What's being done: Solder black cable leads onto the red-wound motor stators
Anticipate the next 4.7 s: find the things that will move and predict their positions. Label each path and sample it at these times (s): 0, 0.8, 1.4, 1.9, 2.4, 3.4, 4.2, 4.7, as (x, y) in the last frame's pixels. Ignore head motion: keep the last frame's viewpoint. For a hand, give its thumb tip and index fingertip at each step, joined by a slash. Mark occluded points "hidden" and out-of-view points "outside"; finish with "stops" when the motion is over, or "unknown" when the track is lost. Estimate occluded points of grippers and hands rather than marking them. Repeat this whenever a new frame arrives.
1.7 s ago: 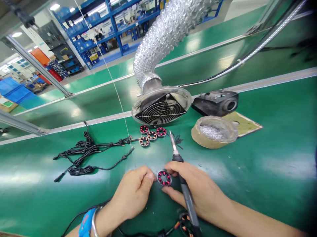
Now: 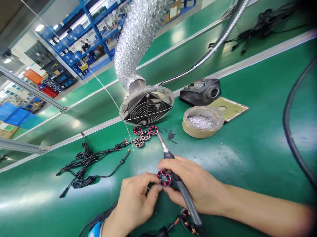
black and grey soldering iron: (180, 185) (179, 186) (177, 186) (184, 180) (185, 193) (184, 185) (186, 182) (188, 196)
coiled black cable: (84, 182) (84, 182) (84, 182) (93, 190) (96, 197) stops
thin silver solder wire: (106, 91) (91, 100) (102, 91) (106, 98) (104, 90) (90, 94) (89, 99) (101, 97)
left hand: (156, 185)/(159, 186) (159, 182)/(151, 188) (150, 179)/(150, 185) (139, 175)/(138, 175) (152, 180)/(160, 188) (161, 179)/(163, 188) (153, 175)/(156, 188) (158, 181)/(159, 194)
right hand: (173, 181)/(161, 172) (174, 180)/(161, 173) (174, 183)/(158, 178) (170, 177)/(160, 165) (170, 187)/(163, 189) (168, 182)/(162, 173) (166, 180)/(162, 170) (168, 190)/(158, 190)

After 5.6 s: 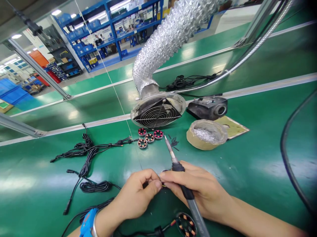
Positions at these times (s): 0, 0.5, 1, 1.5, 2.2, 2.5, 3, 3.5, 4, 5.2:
black and grey soldering iron: (187, 192) (186, 192) (219, 179) (216, 177) (213, 182) (214, 183) (214, 184) (215, 185) (214, 184) (205, 191)
thin silver solder wire: (116, 92) (113, 94) (109, 100) (111, 102) stops
left hand: (163, 180)/(157, 191) (164, 175)/(156, 186) (153, 170)/(150, 179) stops
right hand: (170, 180)/(160, 177) (172, 178)/(160, 178) (190, 175)/(180, 167) (186, 172)/(180, 171) (186, 176)/(180, 176) (188, 176)/(181, 175) (186, 179)/(181, 177) (187, 178)/(182, 177) (188, 177)/(182, 177) (185, 184)/(169, 169)

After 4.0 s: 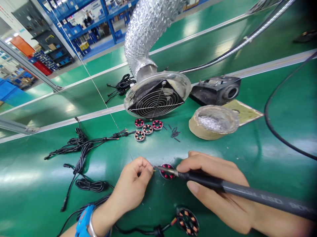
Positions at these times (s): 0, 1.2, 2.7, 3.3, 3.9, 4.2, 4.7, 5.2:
black and grey soldering iron: (225, 187) (213, 196) (215, 194) (219, 203) (221, 203) (228, 204) (218, 195) (193, 187)
left hand: (153, 165)/(150, 176) (152, 165)/(149, 177) (153, 166)/(150, 177) (152, 165)/(149, 177) (152, 166)/(150, 176) (152, 165)/(150, 176) (152, 166)/(150, 176) (158, 172)/(155, 182)
right hand: (191, 177)/(185, 177) (188, 185)/(168, 169) (186, 180)/(169, 162) (191, 188)/(170, 176) (194, 191)/(174, 184) (198, 189)/(178, 181) (190, 185)/(171, 170) (167, 173)/(161, 174)

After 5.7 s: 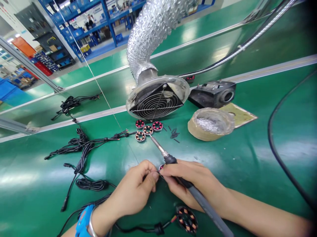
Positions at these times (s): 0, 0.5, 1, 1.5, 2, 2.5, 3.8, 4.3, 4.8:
black and grey soldering iron: (191, 188) (187, 185) (187, 181) (200, 182) (244, 184) (242, 192) (199, 194) (196, 190) (192, 183)
red-wound motor stator: (164, 171) (164, 170) (164, 169) (170, 169) (170, 168) (170, 168) (167, 169) (166, 168) (164, 170)
coiled black cable: (92, 185) (93, 184) (99, 182) (102, 182) (101, 182) (102, 181) (97, 184) stops
thin silver solder wire: (102, 91) (99, 91) (94, 89) (89, 85) (93, 89) (95, 93) (101, 92) (99, 92) (96, 93)
left hand: (157, 171)/(157, 181) (159, 168)/(153, 179) (160, 165)/(153, 177) (160, 164)/(154, 176) (159, 167)/(155, 177) (160, 167)/(156, 177) (161, 177)/(160, 185) (163, 172)/(157, 185) (159, 169)/(153, 180)
right hand: (170, 174)/(161, 175) (167, 174)/(160, 170) (171, 173)/(162, 168) (177, 167)/(167, 162) (207, 180)/(200, 180) (205, 185)/(197, 185) (176, 177)/(167, 182) (173, 174)/(166, 177) (170, 173)/(161, 168)

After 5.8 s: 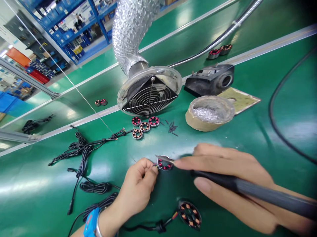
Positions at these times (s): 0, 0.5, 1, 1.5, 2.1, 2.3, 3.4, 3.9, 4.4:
black and grey soldering iron: (234, 184) (237, 187) (243, 192) (203, 184) (177, 179) (170, 181) (162, 177) (137, 170) (105, 160)
red-wound motor stator: (165, 163) (165, 163) (165, 163) (165, 163) (159, 168) (154, 170) (158, 173) (132, 162) (101, 149)
coiled black cable: (96, 188) (96, 187) (96, 187) (94, 189) (83, 194) (80, 195) (96, 213) (97, 217) outside
thin silver solder wire: (83, 97) (86, 100) (86, 98) (78, 95) (25, 59) (33, 62) outside outside hidden
left hand: (158, 165)/(153, 177) (157, 165)/(154, 177) (158, 165)/(154, 177) (156, 166)/(153, 178) (147, 173)/(148, 178) (145, 173)/(148, 179) (98, 175)/(110, 173) (92, 230)/(90, 217) outside
right hand: (195, 176)/(176, 163) (206, 181)/(192, 180) (213, 185)/(198, 182) unknown

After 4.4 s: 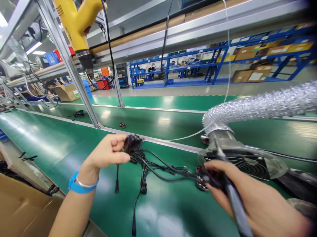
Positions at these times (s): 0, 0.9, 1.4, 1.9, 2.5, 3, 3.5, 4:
black and grey soldering iron: (233, 194) (176, 114) (238, 164) (302, 216) outside outside outside outside
red-wound motor stator: (204, 178) (166, 121) (170, 121) stops
coiled black cable: (133, 144) (144, 114) stops
red-wound motor stator: (205, 140) (205, 140) (205, 140) (182, 127) (197, 199) stops
copper-wound motor stator: outside outside outside (207, 128) (228, 221) (223, 230) outside outside
left hand: (130, 156)/(129, 150) (140, 122)/(138, 121) (177, 130)/(176, 127) (194, 131)/(188, 129) (219, 221)/(213, 195) (219, 227)/(209, 234) outside outside
right hand: (211, 184)/(204, 169) (168, 119)/(171, 116) (224, 154)/(218, 150) (298, 217)/(292, 225) outside/(248, 222) outside/(226, 222) outside/(224, 232) outside/(230, 234)

